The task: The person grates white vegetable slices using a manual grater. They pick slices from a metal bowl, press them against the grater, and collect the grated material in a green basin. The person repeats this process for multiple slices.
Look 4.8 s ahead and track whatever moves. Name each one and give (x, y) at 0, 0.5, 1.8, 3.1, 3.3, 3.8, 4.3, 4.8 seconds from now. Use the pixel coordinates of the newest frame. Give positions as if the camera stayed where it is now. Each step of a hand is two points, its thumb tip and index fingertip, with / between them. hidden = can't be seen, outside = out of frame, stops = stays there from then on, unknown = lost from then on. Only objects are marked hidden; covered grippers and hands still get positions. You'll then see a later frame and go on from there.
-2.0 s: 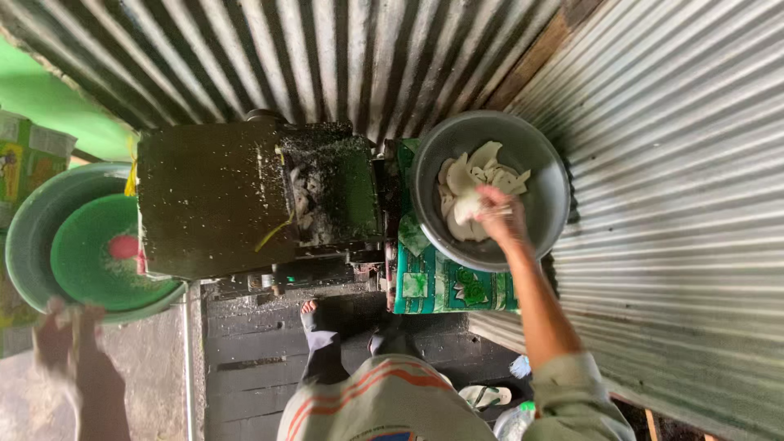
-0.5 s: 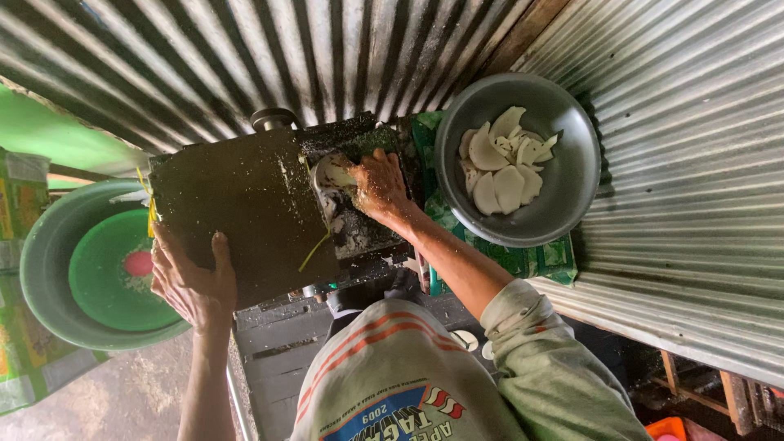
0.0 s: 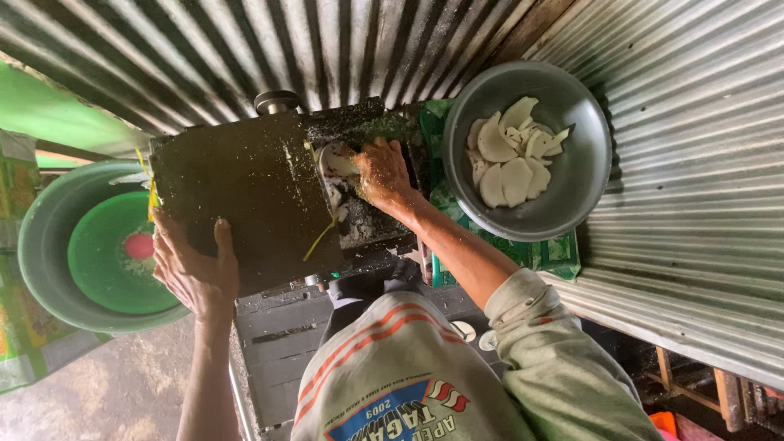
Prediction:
white vegetable slice: (339, 162) (333, 164) (346, 192) (349, 192) (351, 158) (330, 160) (359, 154) (335, 182)
left hand: (224, 223)/(147, 210) (224, 224)/(144, 211) (223, 224)/(140, 214) (218, 227)/(141, 217) (220, 227)/(142, 219) (220, 226)/(140, 218) (205, 241)/(122, 246) (208, 261)/(156, 271)
right hand: (368, 169)/(358, 163) (357, 170)/(350, 159) (362, 206)/(359, 183) (357, 195)/(350, 172) (363, 164)/(360, 142) (354, 163)/(353, 163) (366, 165)/(361, 138) (361, 191)/(354, 178)

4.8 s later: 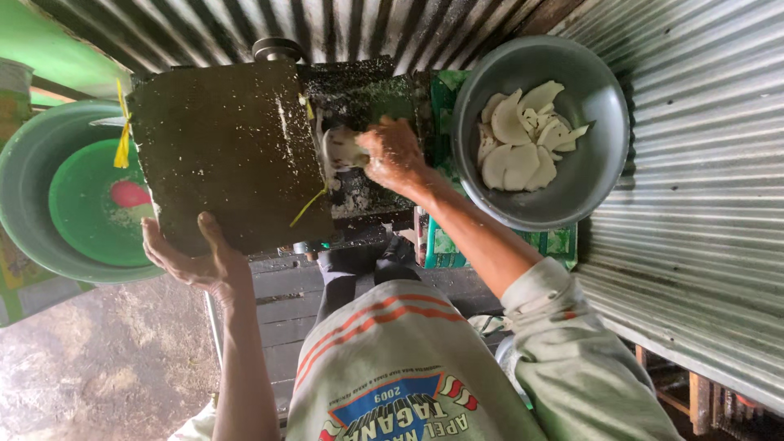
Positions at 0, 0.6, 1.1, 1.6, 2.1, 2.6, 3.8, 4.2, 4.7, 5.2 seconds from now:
white vegetable slice: (521, 167) (521, 167) (521, 167) (521, 167) (521, 167) (521, 167) (521, 167) (527, 165) (519, 163) (439, 124)
right hand: (369, 158)/(363, 144) (360, 152)/(355, 150) (363, 155)/(360, 152) (362, 161)/(357, 153) (361, 156)/(357, 150) (354, 157)/(354, 154) (356, 142)/(357, 141) (504, 161)/(515, 141) (502, 171)/(502, 168) (479, 139)/(471, 110)

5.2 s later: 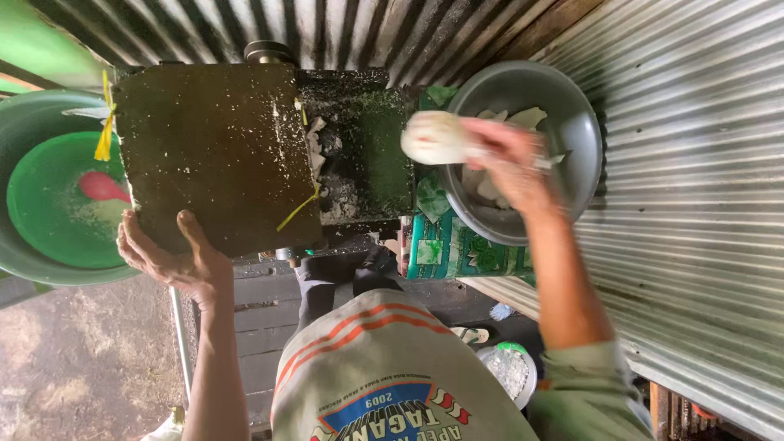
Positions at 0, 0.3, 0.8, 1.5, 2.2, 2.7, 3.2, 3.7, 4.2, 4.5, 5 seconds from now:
white vegetable slice: (434, 137) (346, 131) (326, 132) (327, 131) (333, 167) (327, 167) (323, 161) (326, 160) (321, 163) stops
right hand: (473, 154)/(466, 126) (367, 133)/(354, 113) (355, 141)/(349, 136) (342, 131)/(334, 116) (356, 183)/(351, 165) (352, 172)/(351, 171) (340, 160)/(336, 146) (352, 159)/(349, 160) (343, 158)/(342, 159) (339, 159)/(329, 152) (334, 148)/(320, 166)

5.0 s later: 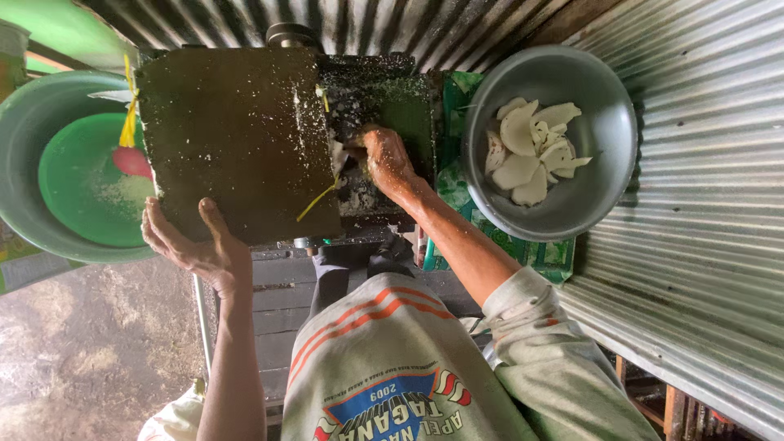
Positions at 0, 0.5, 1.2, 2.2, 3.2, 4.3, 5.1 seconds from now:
large white vegetable slice: (517, 130) (517, 130) (517, 130) (404, 138) (344, 147) (373, 138) (342, 169)
right hand: (357, 139)/(342, 158) (361, 142)/(365, 152) (522, 163)/(532, 139) (431, 143)/(424, 106) (370, 165)/(369, 155) (381, 146)/(380, 115) (357, 188)/(362, 173)

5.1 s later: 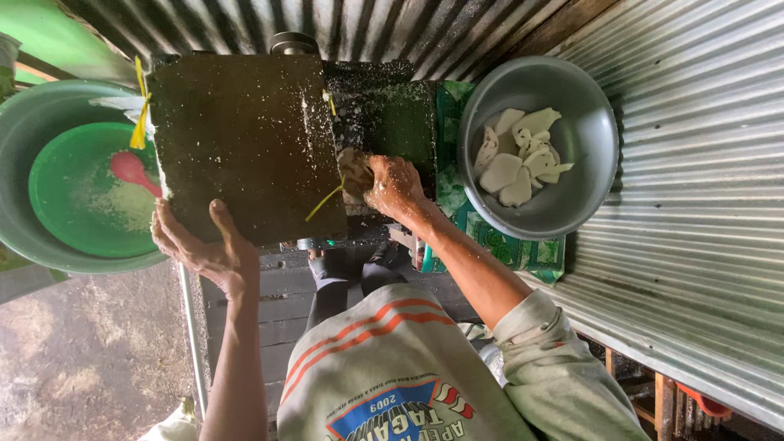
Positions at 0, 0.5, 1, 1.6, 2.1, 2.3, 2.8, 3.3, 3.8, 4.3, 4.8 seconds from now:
large white vegetable slice: (355, 172) (351, 166) (350, 152) (348, 154) (354, 158) (358, 154) (354, 159) (349, 159) (350, 158) (345, 160) (344, 160)
right hand: (370, 190)/(374, 176) (372, 180)/(373, 151) (371, 167)/(375, 148) (365, 157)/(364, 160) (372, 163)/(367, 149) (380, 152)/(377, 144) (377, 145)/(369, 123) (366, 138)/(362, 127) (363, 147)/(355, 140) (361, 157)/(351, 146) (368, 154)/(347, 146)

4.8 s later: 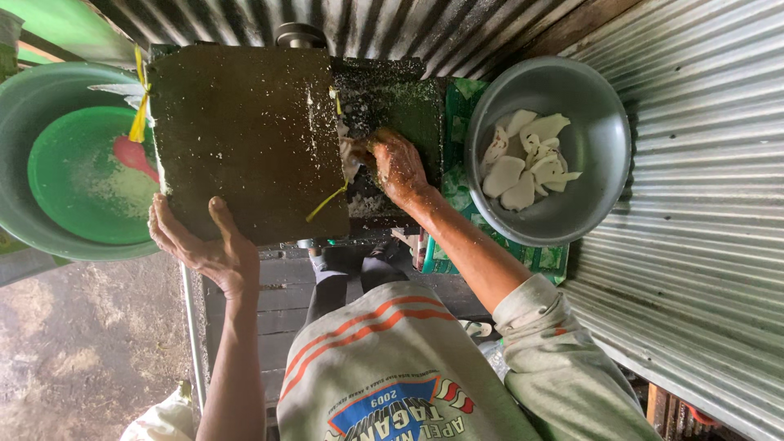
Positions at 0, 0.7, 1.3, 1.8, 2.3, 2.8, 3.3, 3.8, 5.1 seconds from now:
white vegetable slice: (502, 176) (502, 176) (502, 176) (502, 176) (508, 187) (525, 182) (400, 146) (361, 140) (357, 145)
left hand: (214, 198)/(154, 192) (211, 198)/(154, 194) (214, 199)/(156, 196) (211, 194)/(165, 192) (213, 194)/(193, 197) (213, 197)/(178, 190) (211, 185)/(148, 177) stops
right hand: (374, 153)/(353, 144) (368, 151)/(363, 152) (367, 144)/(374, 158) (446, 142)/(445, 140) (519, 210)/(527, 183) (542, 184)/(541, 168) (435, 142)/(415, 126) (375, 155)/(370, 131) (374, 153)/(374, 148)

